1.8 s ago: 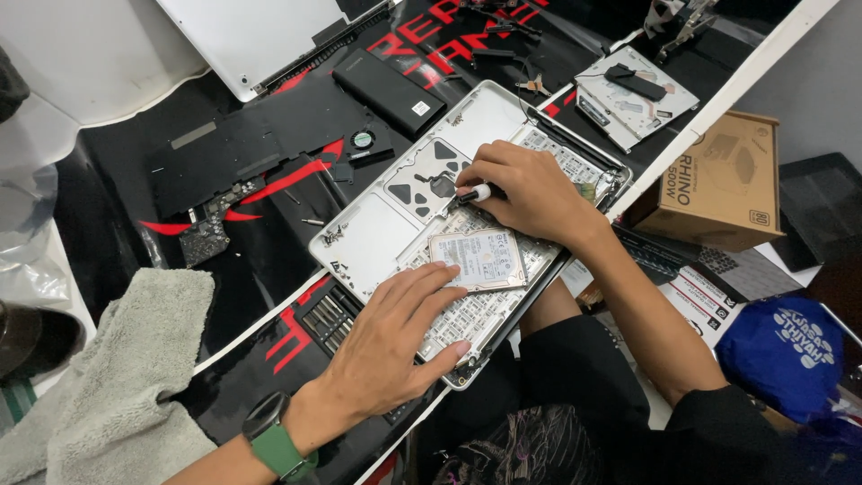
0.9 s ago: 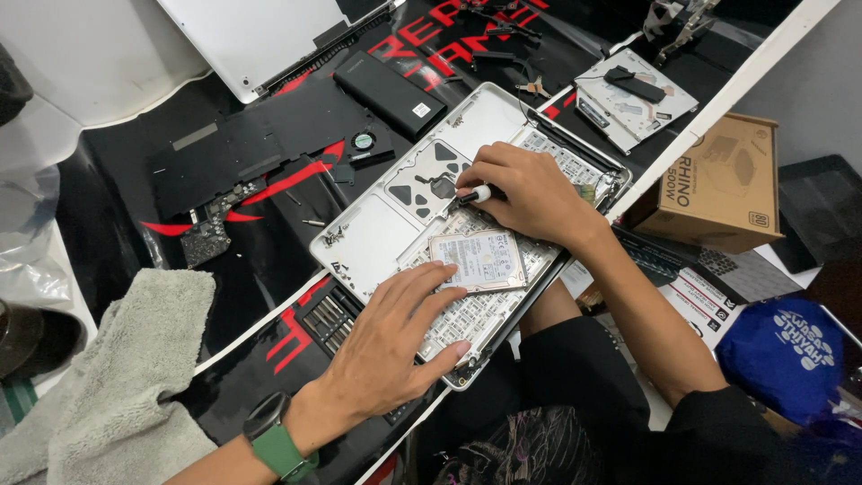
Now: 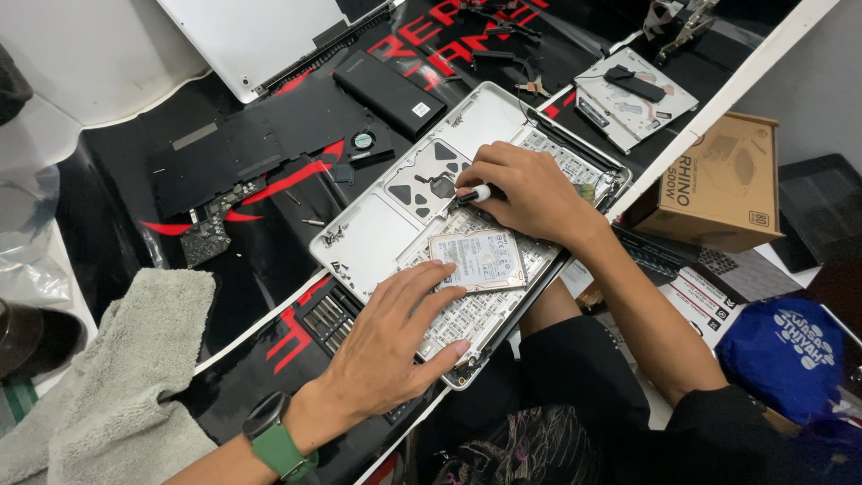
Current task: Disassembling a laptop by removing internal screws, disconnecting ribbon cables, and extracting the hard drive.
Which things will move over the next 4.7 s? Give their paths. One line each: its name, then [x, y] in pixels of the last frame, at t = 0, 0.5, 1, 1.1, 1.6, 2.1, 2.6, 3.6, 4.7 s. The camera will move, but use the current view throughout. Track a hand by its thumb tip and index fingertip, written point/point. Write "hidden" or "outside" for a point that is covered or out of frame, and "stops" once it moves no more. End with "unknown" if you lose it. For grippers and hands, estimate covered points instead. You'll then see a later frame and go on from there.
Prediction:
left hand: [465, 346]/[461, 292] [465, 346]/[461, 292] [465, 346]/[461, 292] [465, 346]/[461, 292] [464, 343]/[459, 291] [456, 332]/[444, 280] stops

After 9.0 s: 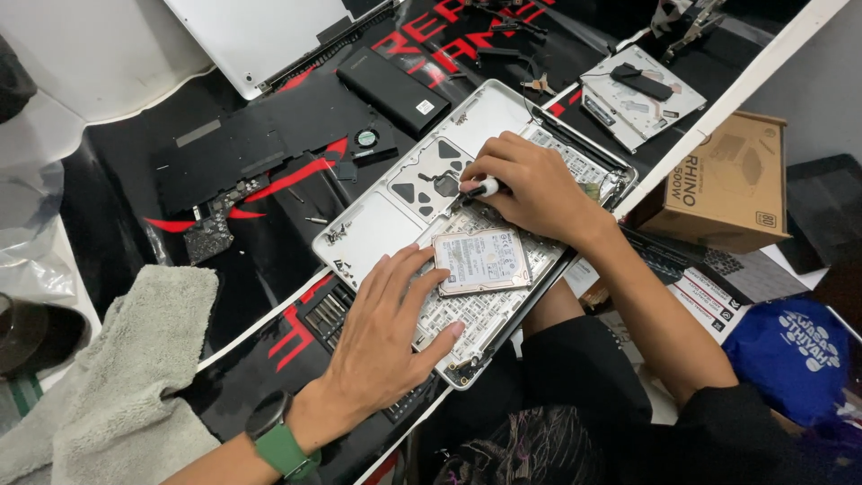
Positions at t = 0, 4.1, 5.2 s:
left hand: [457, 328]/[443, 274] [305, 212]/[295, 200] [319, 221]/[309, 210]

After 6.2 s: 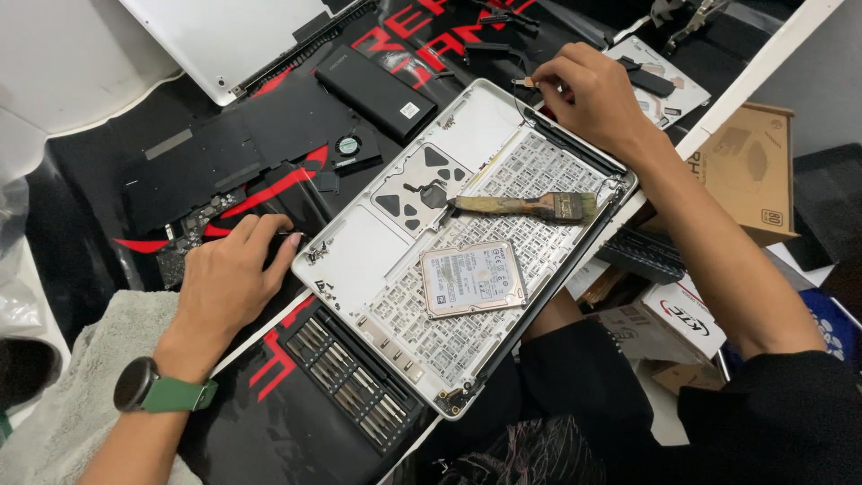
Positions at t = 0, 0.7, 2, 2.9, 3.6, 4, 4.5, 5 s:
left hand: [291, 237]/[279, 224] [291, 238]/[280, 226] [292, 238]/[281, 226] [291, 239]/[280, 227] [290, 244]/[281, 232] [290, 245]/[279, 234] [289, 246]/[281, 234] [265, 238]/[253, 210]
right hand: [545, 82]/[539, 78] [545, 83]/[539, 80] [547, 85]/[539, 80] [544, 83]/[540, 80] [547, 69]/[541, 66] [489, 58]/[483, 52] [453, 85]/[451, 79] [444, 133]/[430, 125]

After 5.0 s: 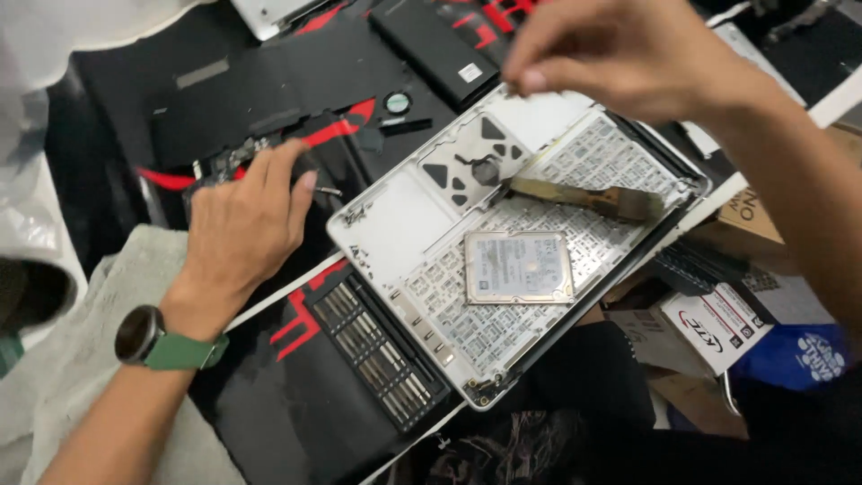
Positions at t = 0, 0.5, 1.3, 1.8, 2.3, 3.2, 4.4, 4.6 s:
black and silver screwdriver: hidden [433, 331] [457, 357] [460, 354] [459, 352] [462, 354] [464, 365] [465, 368]
left hand: [305, 176]/[296, 143] [440, 318]/[440, 279] [465, 335]/[469, 288] [456, 322]/[470, 290] [450, 319]/[467, 288] [448, 322]/[469, 297] [478, 346]/[479, 297] [479, 349]/[483, 298]
right hand: [529, 92]/[515, 80] [551, 220]/[537, 201] [496, 220]/[470, 227] [499, 221]/[464, 226] [505, 226]/[462, 235] [507, 211]/[478, 223] [610, 285]/[593, 289] [623, 310]/[597, 293]

